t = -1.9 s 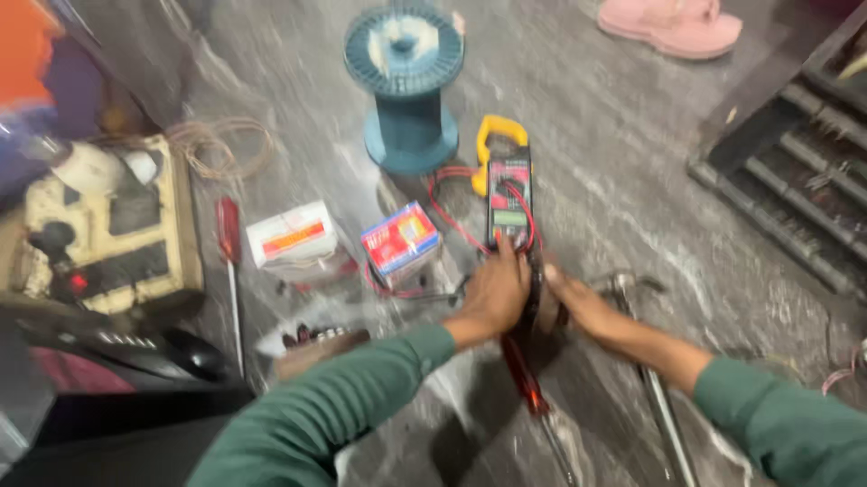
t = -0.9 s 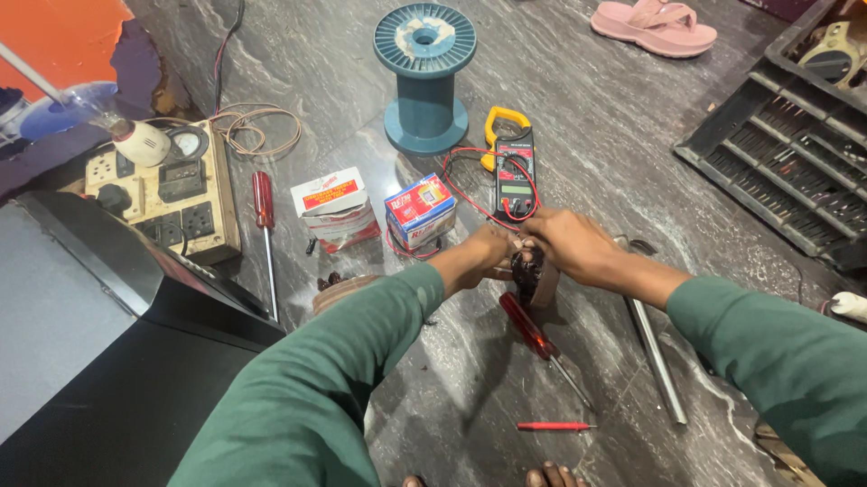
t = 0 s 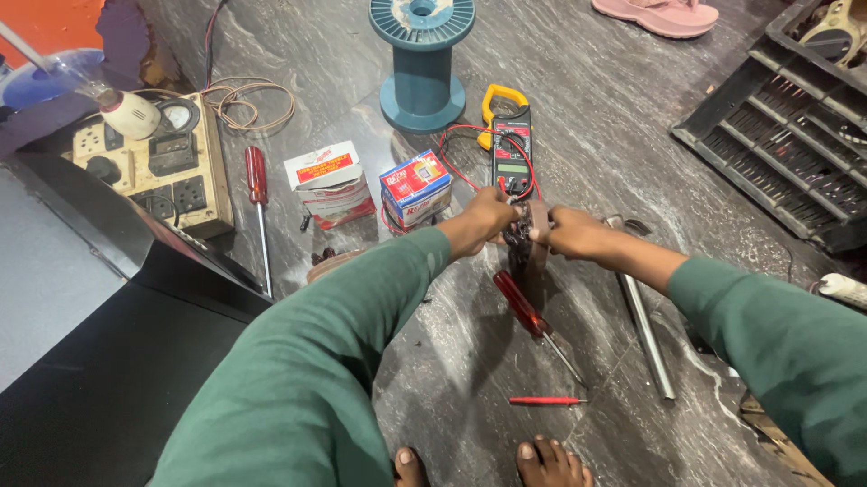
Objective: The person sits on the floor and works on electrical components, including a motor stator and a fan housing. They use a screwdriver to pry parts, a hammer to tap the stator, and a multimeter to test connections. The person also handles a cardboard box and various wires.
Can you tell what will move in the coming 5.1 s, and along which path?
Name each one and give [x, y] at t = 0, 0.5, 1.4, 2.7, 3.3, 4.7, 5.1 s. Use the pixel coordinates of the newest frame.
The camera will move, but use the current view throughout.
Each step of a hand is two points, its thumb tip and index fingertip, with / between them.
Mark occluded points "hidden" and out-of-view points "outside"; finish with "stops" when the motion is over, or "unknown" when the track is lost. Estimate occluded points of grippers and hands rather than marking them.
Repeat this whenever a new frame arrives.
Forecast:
round motor stator with copper windings: [528, 237] [525, 239] [498, 226] [506, 223] [512, 229] [481, 247] [474, 244]
left hand: [521, 206]/[517, 204] [516, 187]/[529, 201] [475, 185]/[488, 199] [509, 264]/[504, 255] [489, 215]/[493, 243] [474, 250]/[470, 218] [458, 270]/[480, 254]
right hand: [530, 227]/[544, 234] [529, 194]/[532, 208] [484, 174]/[492, 199] [519, 196]/[521, 190] [524, 203]/[521, 214] [502, 271]/[489, 213] [509, 286]/[492, 253]

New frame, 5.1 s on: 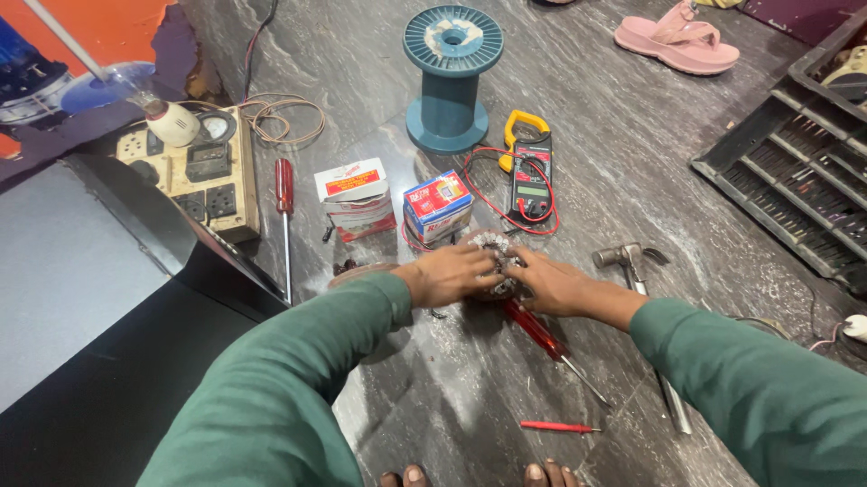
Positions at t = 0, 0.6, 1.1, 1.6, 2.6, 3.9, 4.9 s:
blue plastic wire spool: [450, 78] [450, 78] [450, 78] [450, 78] [450, 78] [445, 98] [444, 94]
left hand: [473, 290]/[496, 275] [495, 304]/[497, 288] [501, 244]/[485, 258] [491, 260]/[483, 246] [505, 189]/[502, 175] [439, 74]/[434, 52] [443, 64]/[435, 52]
right hand: [522, 308]/[507, 274] [514, 309]/[506, 284] [514, 277]/[500, 248] [507, 276]/[502, 255] [522, 225]/[521, 197] [446, 71]/[449, 38] [447, 65]/[442, 45]

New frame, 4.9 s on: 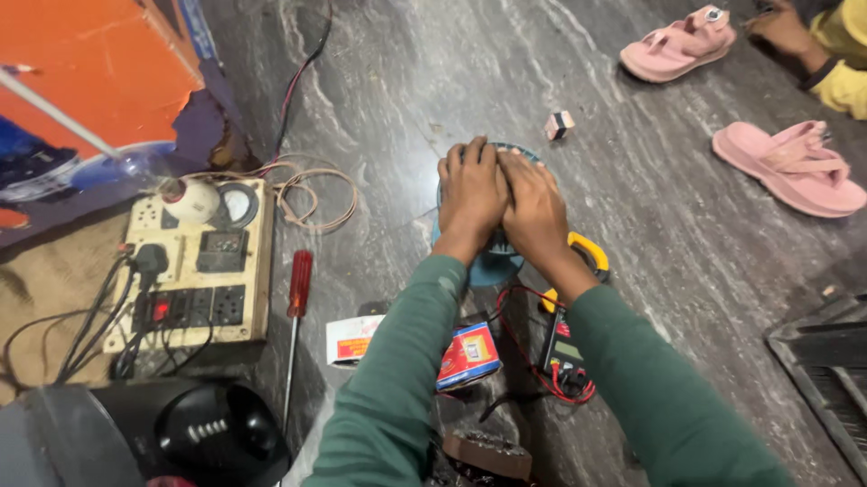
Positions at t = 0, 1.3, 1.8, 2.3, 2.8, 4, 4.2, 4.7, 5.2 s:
blue plastic wire spool: [493, 214] [491, 207] [496, 202] [492, 163] [484, 74] outside outside outside outside
left hand: [499, 169]/[493, 150] [493, 198]/[493, 152] [499, 188]/[489, 142] [492, 153]/[464, 117] [478, 68]/[451, 36] outside outside outside outside
right hand: [503, 184]/[503, 156] [505, 198]/[507, 156] [510, 193]/[505, 143] [494, 147]/[486, 119] [479, 65]/[472, 41] outside outside outside outside

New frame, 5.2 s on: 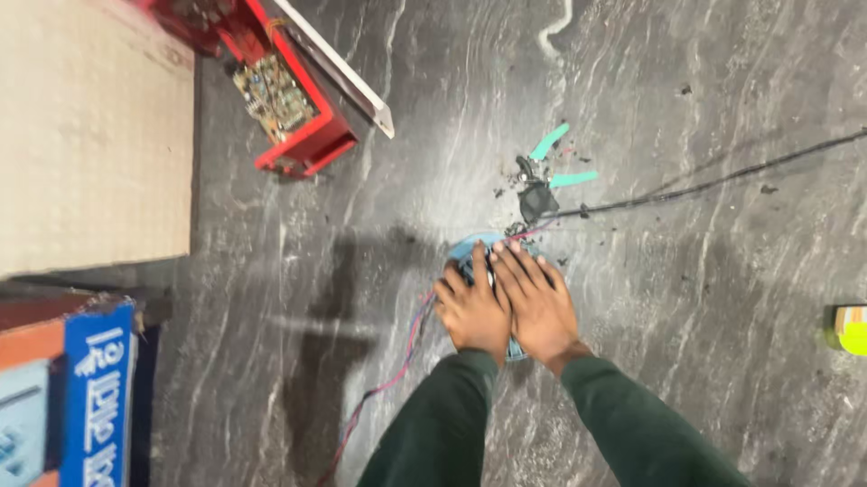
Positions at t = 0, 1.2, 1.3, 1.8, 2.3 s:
blue plastic wire spool: [497, 291] [498, 309] [504, 309] [517, 307] [360, 382]
left hand: [498, 281]/[476, 245] [507, 316]/[482, 273] [514, 314]/[490, 269] [444, 303]/[416, 266] [163, 202]/[73, 84]
right hand: [506, 293]/[496, 256] [507, 314]/[502, 284] [516, 315]/[509, 284] [499, 308]/[509, 282] [368, 27]/outside

